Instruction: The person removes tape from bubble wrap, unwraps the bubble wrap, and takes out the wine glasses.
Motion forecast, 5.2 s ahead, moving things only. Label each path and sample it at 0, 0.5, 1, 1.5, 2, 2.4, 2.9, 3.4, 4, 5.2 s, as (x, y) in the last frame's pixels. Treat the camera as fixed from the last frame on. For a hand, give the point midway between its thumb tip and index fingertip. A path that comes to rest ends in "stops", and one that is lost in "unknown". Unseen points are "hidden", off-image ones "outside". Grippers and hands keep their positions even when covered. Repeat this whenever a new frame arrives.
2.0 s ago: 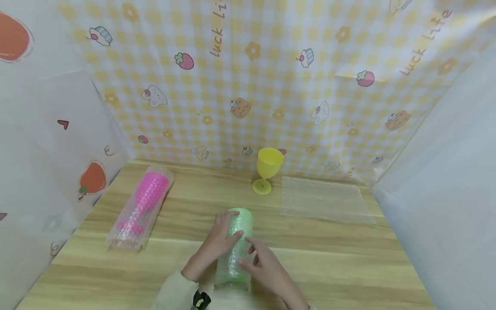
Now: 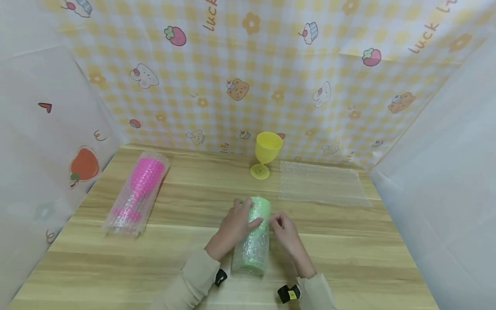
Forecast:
clear bubble wrap sheet: (252, 239) (253, 238) (253, 237) (253, 237) (250, 238) (242, 237) (235, 238) (235, 239) (236, 236) (247, 237)
left hand: (255, 213) (256, 214) (256, 215) (254, 211) (248, 209) (222, 205) (208, 212) (213, 232) stops
right hand: (268, 222) (268, 219) (267, 219) (268, 215) (251, 217) (254, 217) (252, 216) (252, 216) (249, 211) (282, 221)

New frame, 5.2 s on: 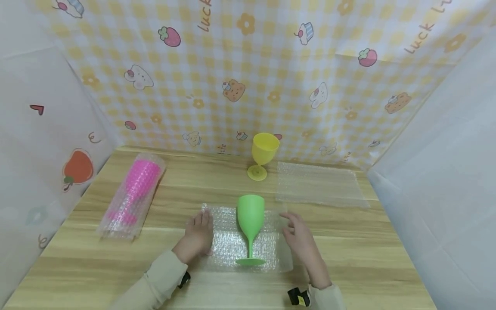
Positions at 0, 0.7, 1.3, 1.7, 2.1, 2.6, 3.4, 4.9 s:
green plastic wine glass: (251, 227) (251, 227) (251, 227) (251, 227) (251, 228) (252, 221) (236, 178) (235, 154)
left hand: (206, 237) (207, 237) (209, 236) (233, 240) (250, 253) (249, 246) (230, 186) (236, 183)
right hand: (279, 222) (295, 238) (292, 237) stops

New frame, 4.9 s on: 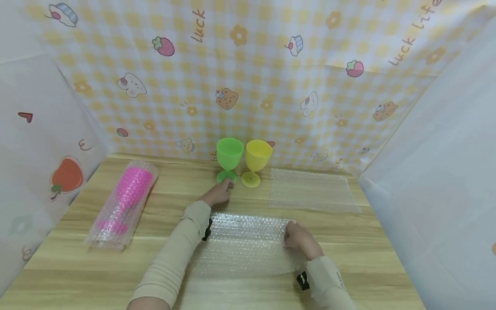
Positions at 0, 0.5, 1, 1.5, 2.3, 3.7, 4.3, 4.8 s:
clear bubble wrap sheet: (243, 245) (243, 245) (243, 243) (244, 246) (245, 244) (234, 261) (236, 247) (262, 233)
left hand: (229, 189) (211, 207) (183, 237) (184, 253) (193, 248) (181, 248) (182, 246) (209, 237)
right hand: (284, 241) (284, 242) (284, 242) (285, 243) (292, 242) (281, 264) (283, 242) (307, 230)

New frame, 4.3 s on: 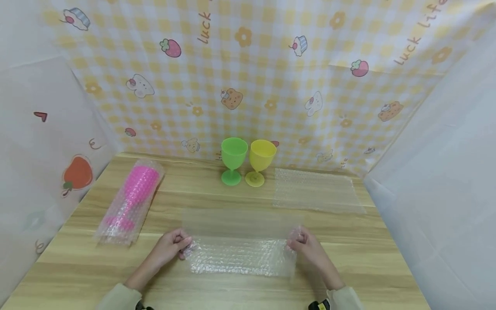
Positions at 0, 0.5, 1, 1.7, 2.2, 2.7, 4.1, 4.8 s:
clear bubble wrap sheet: (240, 245) (266, 232) (311, 215) (319, 199) (318, 197) (317, 192) stops
left hand: (187, 243) (213, 235) (264, 215) (280, 202) (282, 211) (280, 201) (276, 201) (262, 215)
right hand: (287, 241) (311, 229) (352, 218) (355, 228) (356, 226) (353, 216) (347, 214) (291, 211)

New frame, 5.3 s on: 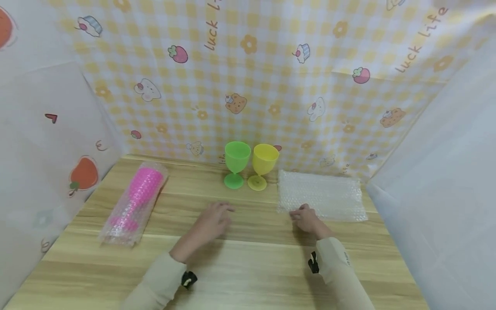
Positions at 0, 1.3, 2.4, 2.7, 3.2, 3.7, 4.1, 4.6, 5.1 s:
pink wine glass in bubble wrap: (136, 203) (140, 203) (236, 238) (236, 243) (224, 242) (231, 241) (245, 252) stops
left hand: (229, 215) (132, 205) (223, 239) (226, 244) (209, 221) (238, 210) (246, 217) stops

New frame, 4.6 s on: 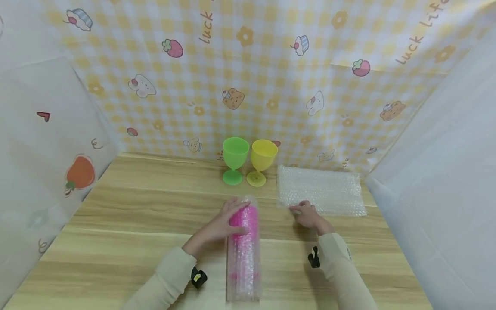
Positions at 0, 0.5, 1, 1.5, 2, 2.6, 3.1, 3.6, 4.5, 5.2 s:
left hand: (245, 215) (247, 215) (240, 214) (243, 214) (245, 215) (245, 216) (246, 218) (246, 218) (251, 220) (257, 228)
right hand: (293, 215) (290, 213) (254, 228) (253, 228) (254, 230) (254, 232) (254, 233) (256, 230) (260, 228) (262, 226)

